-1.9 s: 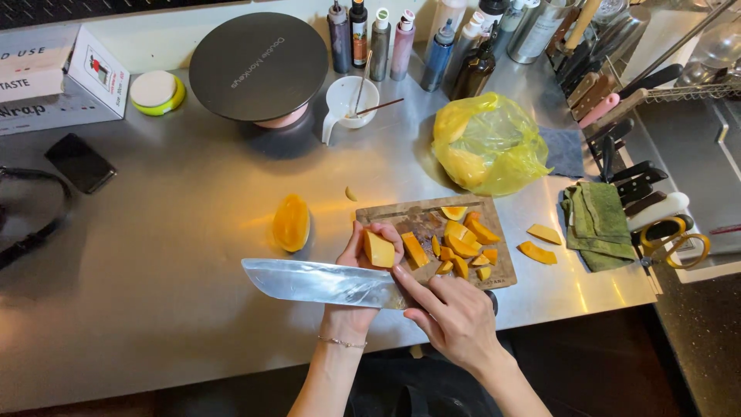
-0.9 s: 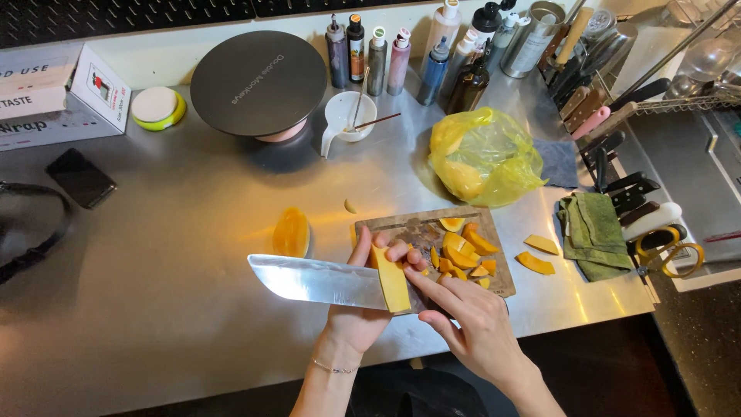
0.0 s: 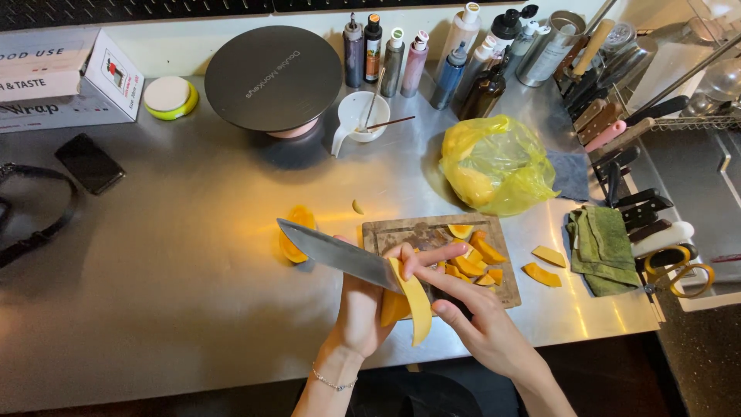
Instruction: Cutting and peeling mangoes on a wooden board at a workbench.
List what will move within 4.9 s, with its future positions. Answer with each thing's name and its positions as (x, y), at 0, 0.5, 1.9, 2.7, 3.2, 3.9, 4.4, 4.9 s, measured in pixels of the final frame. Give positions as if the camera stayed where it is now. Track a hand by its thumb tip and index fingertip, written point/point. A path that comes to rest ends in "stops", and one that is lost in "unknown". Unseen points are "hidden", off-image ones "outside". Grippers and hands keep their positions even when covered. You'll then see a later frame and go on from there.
large kitchen knife with black handle: (373, 268) (425, 267) (414, 295) (415, 306) (557, 271) (567, 267) (392, 294) (376, 289)
mango wedge: (393, 307) (390, 287) (391, 264) (394, 264) (404, 253) (409, 244) (413, 237) (413, 237)
mango wedge: (419, 265) (419, 265) (419, 265) (419, 265) (419, 265) (416, 259) (405, 260) (395, 265)
strip of mango peel: (417, 305) (432, 308) (421, 321) (420, 329) (555, 288) (538, 271) stops
left hand: (335, 239)/(402, 285) (404, 295)/(396, 274) (388, 276)/(392, 262) (385, 278)/(388, 264) (415, 260)/(412, 236) (421, 284)/(433, 240) (394, 229)/(402, 230) (376, 236)/(387, 237)
right hand: (431, 307)/(414, 277) (442, 310)/(437, 287) (439, 323)/(431, 320) (438, 331)/(430, 330) (570, 300)/(552, 303) (584, 294)/(557, 317) (430, 320)/(435, 276) (417, 313)/(417, 274)

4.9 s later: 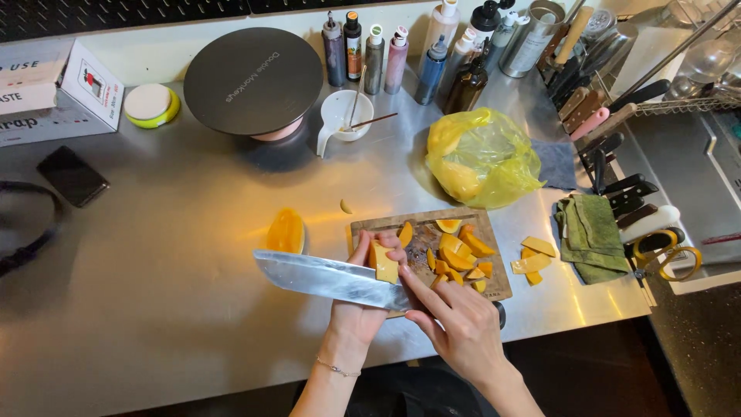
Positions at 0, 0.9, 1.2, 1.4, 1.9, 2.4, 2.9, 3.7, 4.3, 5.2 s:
large kitchen knife with black handle: (365, 287) (348, 291) (345, 275) (350, 267) (401, 268) (425, 302) (415, 295) (423, 305) (467, 298) (643, 291)
mango wedge: (384, 262) (370, 290) (365, 307) (367, 305) (402, 304) (394, 263) (394, 260) (400, 264) (410, 260) (415, 259)
strip of mango peel: hidden (374, 301) (379, 302) (391, 302) (421, 309) (431, 326) (421, 318) (429, 330) (476, 320) (552, 257)
left hand: (363, 235)/(374, 235) (309, 235)/(365, 274) (303, 242)/(366, 279) (315, 235)/(367, 283) (409, 319)/(410, 287) (392, 277)/(389, 261) (388, 276)/(389, 263) (383, 277)/(385, 266) (417, 258)/(410, 236) (443, 239)/(442, 239)
right hand: (406, 309)/(404, 270) (402, 320)/(392, 268) (406, 309)/(392, 262) (414, 304)/(396, 264) (438, 318)/(439, 301) (453, 331)/(444, 326) (440, 321)/(433, 317) (449, 332)/(440, 332) (488, 326)/(470, 319) (665, 304)/(608, 291)

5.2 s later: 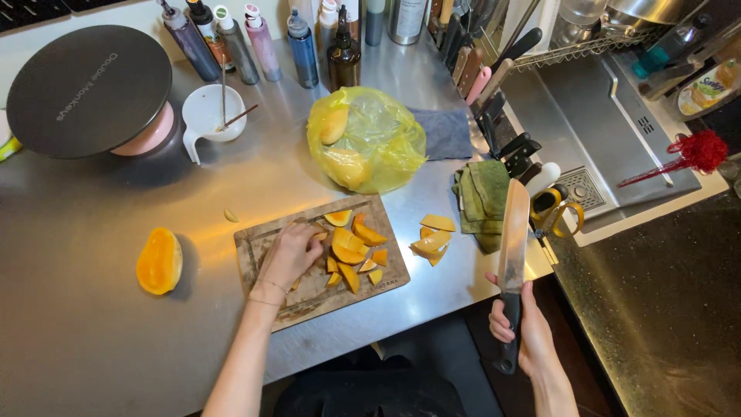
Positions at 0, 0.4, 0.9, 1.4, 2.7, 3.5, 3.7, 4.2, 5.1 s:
large kitchen knife with black handle: (512, 266) (482, 267) (426, 284) (429, 308) (337, 289) (167, 355) (143, 353) (169, 337) (228, 332)
mango wedge: (293, 239) (293, 239) (305, 234) (322, 240) stops
large mango half: (159, 261) (159, 261) (159, 261) (159, 261) (192, 269) (159, 290) (159, 294) (169, 298) (182, 305)
left hand: (321, 244)/(320, 245) (425, 246)/(420, 222) (290, 232)/(302, 217) (245, 208)/(221, 210) (183, 252)/(167, 237) (119, 274)/(156, 241) (119, 281)/(158, 241) (126, 280)/(167, 240) (145, 282)/(189, 248)
right hand: (528, 277)/(485, 270) (499, 280)/(462, 274) (442, 300)/(416, 301) (442, 331)/(421, 319) (353, 308)/(340, 298) (213, 377)/(204, 307) (193, 372)/(186, 300) (226, 352)/(210, 284) (262, 347)/(250, 280)

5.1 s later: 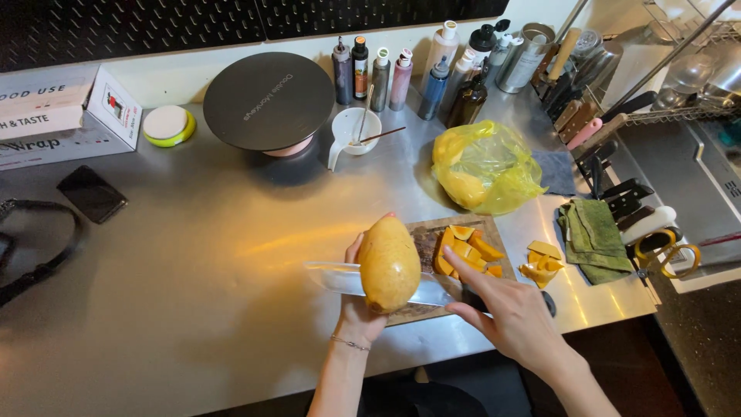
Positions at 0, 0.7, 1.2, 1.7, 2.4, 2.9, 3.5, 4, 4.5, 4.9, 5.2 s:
large kitchen knife with black handle: (426, 291) (447, 286) (437, 272) (436, 259) (454, 235) (454, 206) (469, 249) (617, 270) outside outside outside
large mango half: (389, 263) (395, 272) (379, 271) (395, 273) (413, 256) (413, 236) (426, 274) (394, 259) hidden hidden hidden
mango pit section: hidden hidden hidden hidden hidden hidden hidden hidden (555, 357) outside outside
left hand: (356, 242)/(383, 220) (356, 249)/(388, 222) (341, 243)/(382, 213) (368, 240)/(405, 214) (360, 279)/(403, 242) (385, 275)/(451, 250) (408, 288)/(444, 282) (409, 279)/(371, 265) (534, 362)/(524, 340) outside outside
right hand: (453, 308)/(455, 247) (476, 310)/(469, 254) (465, 296)/(463, 234) (461, 284)/(456, 225) (468, 259)/(481, 200) (477, 238)/(507, 173) (476, 265)/(502, 219) (630, 279)/(632, 266) outside outside outside

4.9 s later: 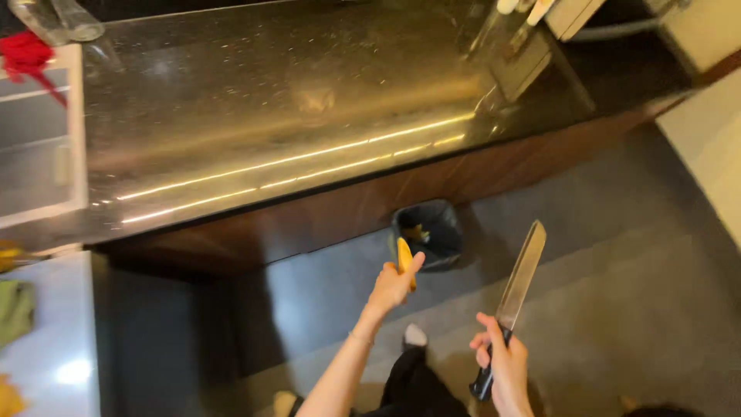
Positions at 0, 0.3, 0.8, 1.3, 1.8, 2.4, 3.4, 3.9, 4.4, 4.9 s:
large kitchen knife with black handle: (511, 305) (547, 258) (523, 201) (416, 191) (353, 185) hidden (149, 330) outside outside outside
mango pit section: (405, 259) (446, 225) (446, 225) (446, 225) (446, 225) (446, 225) hidden hidden hidden hidden
pile of mango peels: (9, 397) (9, 397) (9, 397) (9, 397) (9, 397) (128, 316) (308, 294) stops
left hand: (418, 259)/(405, 281) (417, 242)/(394, 242) (324, 271)/(305, 268) (326, 346)/(320, 349) (124, 341)/(78, 355) (95, 321)/(72, 320) outside outside outside outside
right hand: (490, 323)/(477, 316) (535, 280)/(522, 279) (511, 224)/(498, 225) (425, 216)/(417, 223) (374, 203)/(371, 209) unknown

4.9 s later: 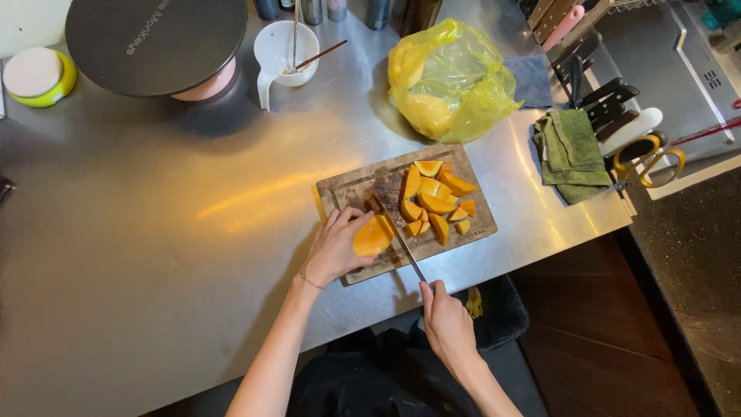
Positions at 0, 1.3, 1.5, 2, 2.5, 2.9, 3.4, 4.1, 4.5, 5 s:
large kitchen knife with black handle: (411, 258) (401, 274) (399, 270) (374, 236) (411, 286) (386, 265) (362, 235) (383, 273) (368, 271) (354, 258)
large mango half: (370, 236) (365, 233) (365, 232) (362, 234) (357, 237) (355, 234) (353, 236) (347, 232) stops
left hand: (376, 258)/(371, 211) (370, 254)/(356, 210) (368, 254)/(355, 211) (368, 255)/(357, 214) (362, 261)/(349, 216) (361, 253)/(348, 217) (363, 256)/(349, 218) (352, 253)/(337, 217) (340, 251)/(329, 225) (340, 249)/(328, 224)
right hand: (422, 288)/(433, 299) (413, 302)/(428, 314) (409, 301)/(425, 312) (384, 263)/(399, 269) (421, 317)/(435, 328) (396, 293)/(415, 305) (373, 264)/(391, 274) (398, 309)/(414, 317) (375, 295)/(395, 304) (368, 284)/(388, 291)

